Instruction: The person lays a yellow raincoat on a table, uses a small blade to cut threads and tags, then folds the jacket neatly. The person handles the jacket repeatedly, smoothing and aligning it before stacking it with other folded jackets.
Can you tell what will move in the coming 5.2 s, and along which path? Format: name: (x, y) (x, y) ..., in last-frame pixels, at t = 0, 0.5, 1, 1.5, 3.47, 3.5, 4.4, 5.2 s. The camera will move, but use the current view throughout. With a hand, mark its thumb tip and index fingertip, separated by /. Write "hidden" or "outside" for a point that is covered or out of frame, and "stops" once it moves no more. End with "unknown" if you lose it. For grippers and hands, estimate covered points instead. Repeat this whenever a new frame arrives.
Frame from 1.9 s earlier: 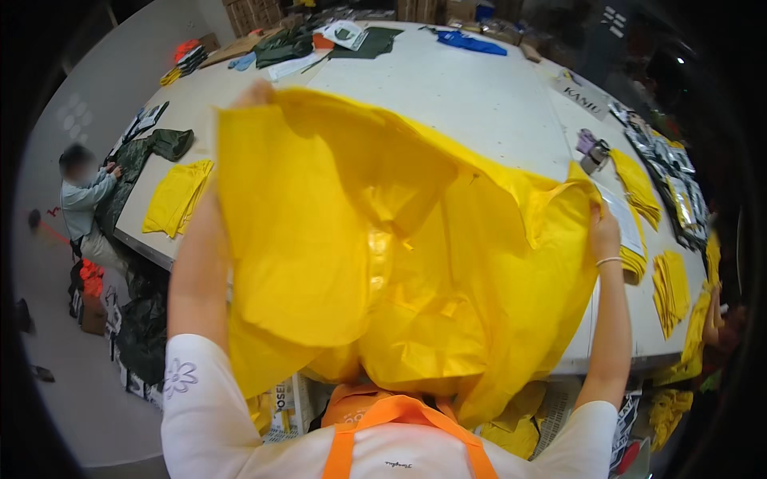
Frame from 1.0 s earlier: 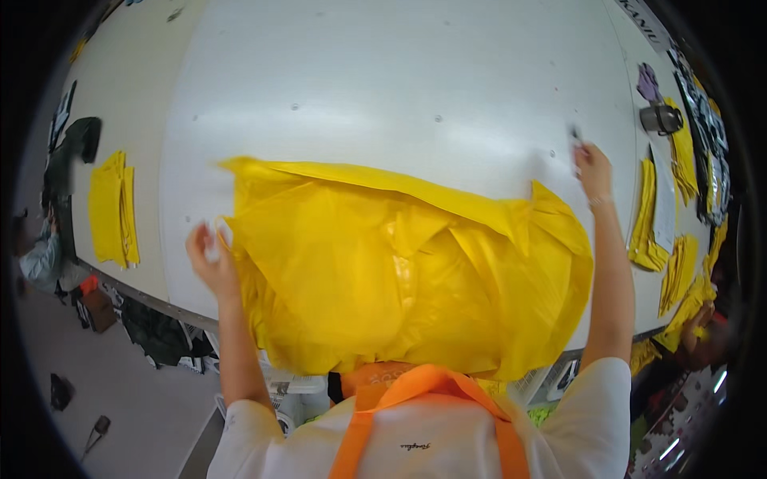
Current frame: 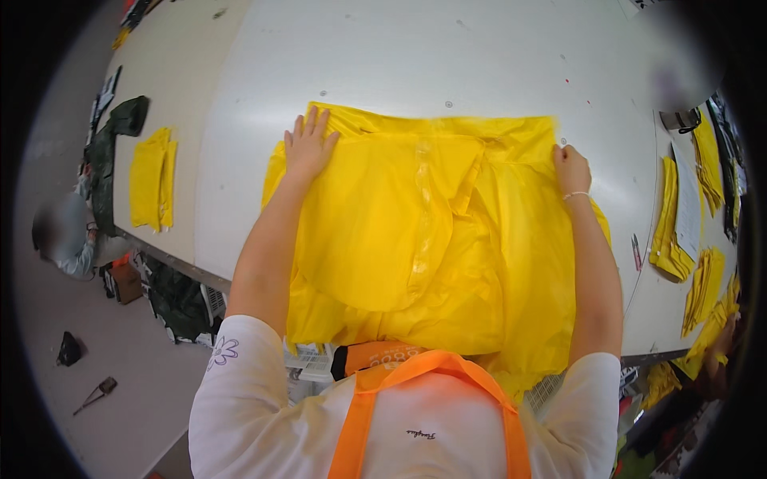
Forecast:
yellow raincoat: (431, 234) (414, 240) (405, 261) (414, 271) (411, 259) (411, 262) (419, 254) (441, 245)
left hand: (334, 131)/(325, 112) (294, 279)/(281, 259) (330, 258)/(321, 233) (351, 279)/(371, 269) (313, 243)/(310, 237) (309, 242)/(305, 234) (392, 306)/(408, 302) (292, 160)/(290, 165)
right hand: (557, 145)/(563, 152) (459, 283)/(455, 286) (399, 276)/(396, 251) (383, 234)/(371, 234) (474, 249)/(475, 233) (486, 250)/(487, 232) (565, 202)/(571, 205) (605, 215)/(608, 205)

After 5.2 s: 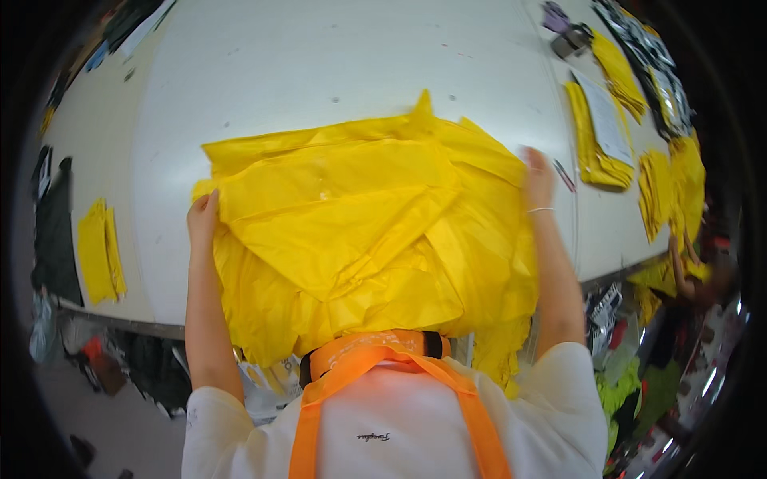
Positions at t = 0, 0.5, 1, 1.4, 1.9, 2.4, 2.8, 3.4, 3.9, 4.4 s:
yellow raincoat: (372, 234) (341, 224) (289, 228) (279, 230) (341, 231) (350, 236) (348, 239) (347, 243) (346, 246) (354, 249)
small red-handled thread snips: (564, 175) (543, 149) (235, 165) (229, 160) (552, 179) (552, 192) stops
left hand: (217, 190)/(217, 197) (221, 170)/(225, 170) (218, 168)/(225, 165) (223, 166)/(230, 163) (239, 230)/(233, 229) (243, 216)/(239, 219) (339, 211)/(340, 198) (331, 210)/(342, 211) (342, 242)/(339, 220) (330, 231)/(330, 221)
right hand: (518, 155)/(519, 146) (546, 153)/(543, 145) (250, 170)/(245, 155) (246, 164)/(240, 152) (550, 177)/(555, 176) (424, 207)/(431, 207) (357, 226)/(351, 211) (349, 228)/(363, 230) (349, 250)/(352, 235) (340, 220)/(343, 205)

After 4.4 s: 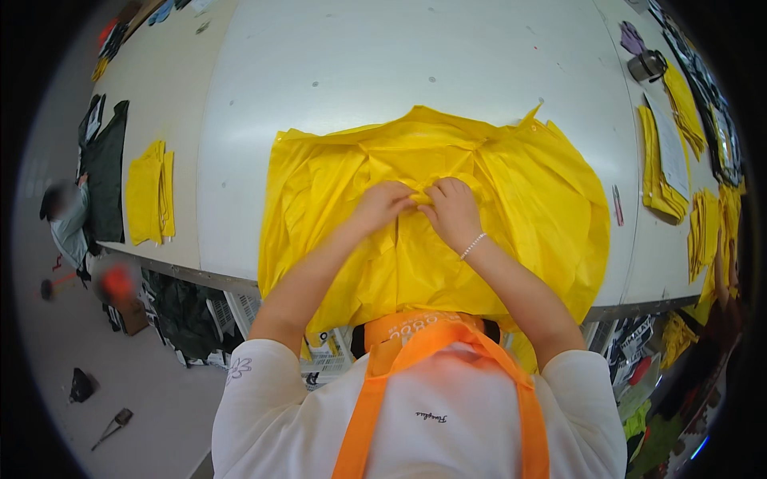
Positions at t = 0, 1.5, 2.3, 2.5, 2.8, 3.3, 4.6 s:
yellow raincoat: (431, 228) (433, 219) (430, 203) (439, 205) (454, 205) stops
left hand: (409, 206)/(410, 196) (400, 135)/(399, 125) (421, 140)/(428, 122) (447, 145)/(445, 115) (479, 145)/(482, 117) (486, 115)/(475, 121) (385, 112)/(379, 117)
right hand: (424, 196)/(430, 182) (432, 160)/(429, 151) (435, 111)/(440, 112) (464, 126)/(467, 111) (501, 129)/(499, 114) (491, 119)/(490, 114) (514, 122)/(514, 118)

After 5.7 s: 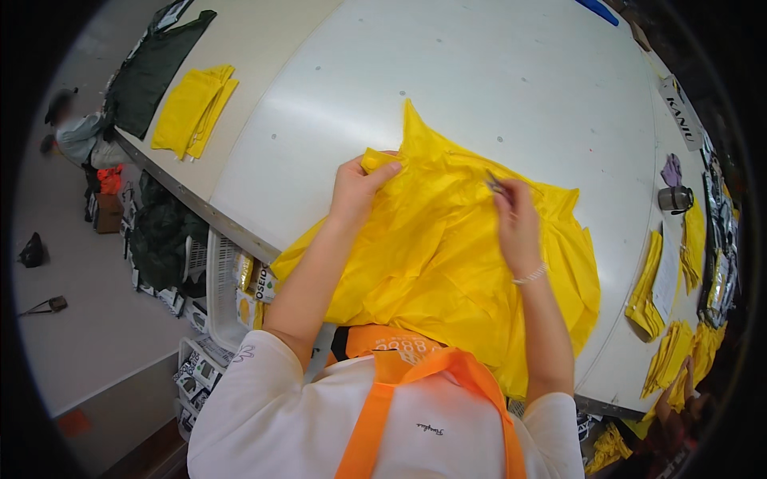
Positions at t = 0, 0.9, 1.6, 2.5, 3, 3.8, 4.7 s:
yellow raincoat: (449, 251) (410, 265) (404, 272) (407, 267) (414, 266) (474, 257) (479, 349)
small red-handled thread snips: (499, 188) (417, 156) (392, 159) (417, 167) (426, 172) (607, 273) (616, 326)
left hand: (395, 165)/(395, 156) (395, 160)/(402, 154) (397, 161)/(403, 157) (388, 150)/(400, 154) (394, 150)/(403, 154) (371, 161)/(366, 150) (482, 415)/(500, 415)
right hand: (496, 195)/(502, 183) (423, 152)/(439, 144) (419, 165)/(431, 154) (420, 168)/(430, 155) (433, 175)/(443, 164) (599, 278)/(606, 275) (531, 300)/(539, 281)

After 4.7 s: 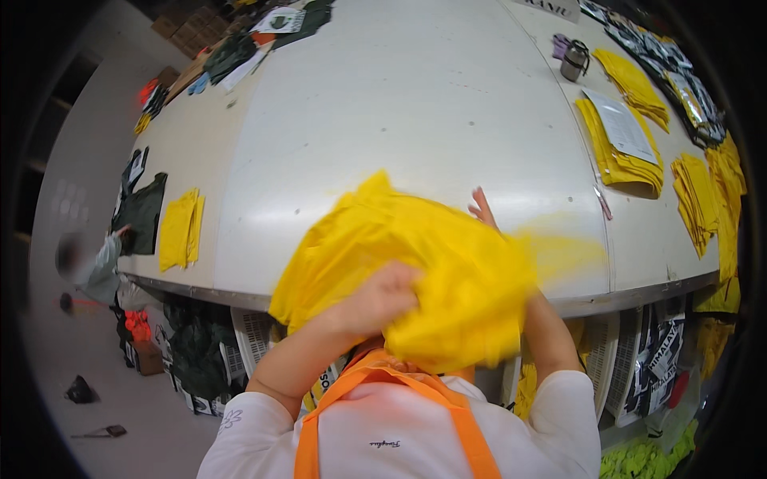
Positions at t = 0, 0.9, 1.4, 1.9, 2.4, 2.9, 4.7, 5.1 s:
yellow raincoat: (413, 269) outside (359, 315) (304, 148) (356, 192) (365, 199) (381, 213) (389, 213)
left hand: (413, 307)/(437, 302) outside unknown

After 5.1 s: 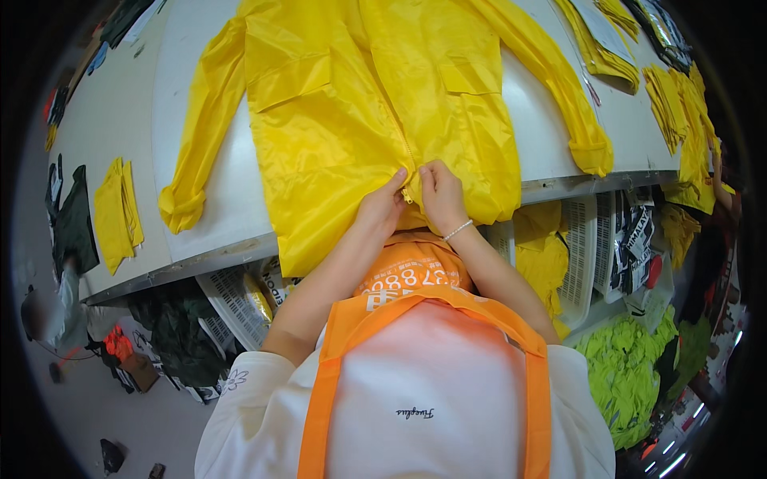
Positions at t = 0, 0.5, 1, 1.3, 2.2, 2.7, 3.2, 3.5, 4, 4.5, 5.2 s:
yellow raincoat: (383, 96) (382, 106) (381, 112) (382, 118) (375, 95) (356, 98) (355, 70) (352, 64) (351, 55) (375, 60) (353, 61)
left hand: (402, 168)/(407, 168) (409, 168)/(410, 170) (399, 176)/(399, 175) (398, 183)/(400, 184) (400, 240)/(401, 239) (417, 272)/(409, 279) (327, 16)/(318, 23) (337, 6)/(329, 15) (331, 4)/(333, 11) (323, 8)/(324, 15) outside
right hand: (423, 169)/(426, 173) (413, 199)/(422, 192) (424, 191)/(422, 195) (417, 189)/(416, 192) (407, 132)/(400, 126) outside (346, 4)/(346, 1) (344, 6)/(346, 4) (339, 6)/(338, 3) (338, 9)/(337, 8) (583, 96)/(594, 90)

